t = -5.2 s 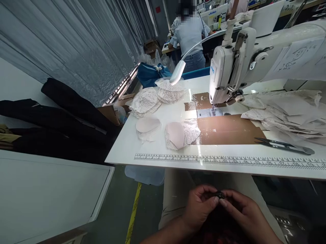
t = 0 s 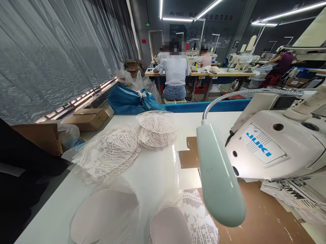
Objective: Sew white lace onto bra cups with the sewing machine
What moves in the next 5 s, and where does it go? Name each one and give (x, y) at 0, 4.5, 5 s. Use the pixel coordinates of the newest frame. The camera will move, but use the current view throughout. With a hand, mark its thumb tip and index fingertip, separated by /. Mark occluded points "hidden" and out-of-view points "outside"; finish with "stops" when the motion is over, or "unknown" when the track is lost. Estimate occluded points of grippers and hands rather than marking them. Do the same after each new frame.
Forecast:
oval bra pad with sheer mesh: (104, 216) (104, 216) (104, 234)

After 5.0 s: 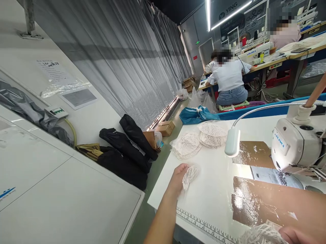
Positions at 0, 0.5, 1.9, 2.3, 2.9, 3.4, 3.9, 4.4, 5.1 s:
left hand: (191, 165)/(192, 170) (241, 231)/(230, 190) outside outside outside outside (281, 220)/(310, 233) (282, 238)/(294, 237) outside/(288, 221)

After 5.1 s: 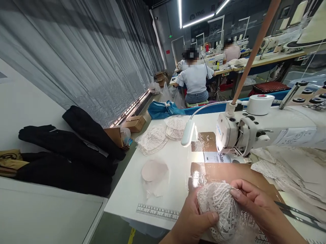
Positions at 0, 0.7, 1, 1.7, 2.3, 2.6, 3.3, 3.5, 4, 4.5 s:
bra cup with white lace: (223, 208) (230, 220) (227, 220) (214, 182) (209, 165) (212, 167) (209, 157) (207, 155) (206, 154) (210, 173)
left hand: (220, 217)/(219, 191) (225, 209)/(222, 198) (229, 205)/(225, 208) unknown
right hand: (231, 187)/(232, 198) (226, 199)/(222, 197) (225, 198)/(225, 202) (240, 182)/(234, 181) (233, 177)/(226, 181) (241, 178)/(223, 170) (240, 176)/(221, 164) (239, 175)/(221, 164) (236, 173)/(221, 167) (237, 174)/(225, 175)

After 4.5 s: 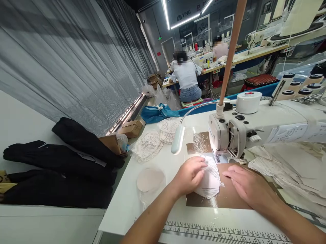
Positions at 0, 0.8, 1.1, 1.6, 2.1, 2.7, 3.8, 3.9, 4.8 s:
bra cup with white lace: (207, 178) (216, 190) (214, 186) (213, 176) (211, 177) (210, 177) (209, 174) stops
left hand: (205, 175)/(211, 170) (218, 181)/(220, 167) (218, 179)/(219, 163) (212, 178)/(216, 173) (211, 174)/(209, 177) (212, 175)/(210, 177) (218, 182)/(223, 179) (218, 182)/(222, 180) (214, 184)/(221, 174)
right hand: (235, 176)/(224, 177) (236, 178)/(225, 177) (235, 176)/(223, 174) (236, 175)/(227, 172) (231, 201)/(250, 212) (236, 188)/(228, 190) (242, 188)/(227, 186) (241, 188)/(226, 186) (238, 185)/(225, 183)

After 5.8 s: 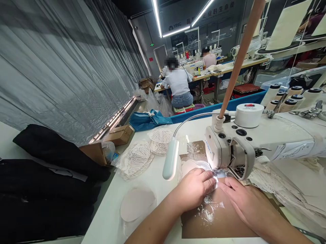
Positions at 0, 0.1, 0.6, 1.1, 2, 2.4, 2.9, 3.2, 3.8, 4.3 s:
bra cup with white lace: (199, 173) (198, 172) (195, 167) (194, 167) (211, 201) (211, 203) (208, 196) (206, 189) (202, 178) (199, 172)
left hand: (209, 189)/(216, 180) (210, 190)/(217, 183) (207, 182)/(214, 175) (206, 180)/(211, 173) (215, 198)/(212, 193) (217, 202)/(218, 183) (211, 194)/(216, 182) (210, 192)/(217, 181) (211, 187)/(216, 179) (212, 188)/(213, 179)
right hand: (235, 193)/(218, 183) (235, 193)/(217, 183) (236, 190)/(216, 179) (233, 191)/(217, 180) (234, 198)/(218, 193) (233, 195)/(218, 188) (232, 193)/(214, 181) (233, 192)/(214, 181) (231, 194)/(215, 184) (232, 191)/(216, 180)

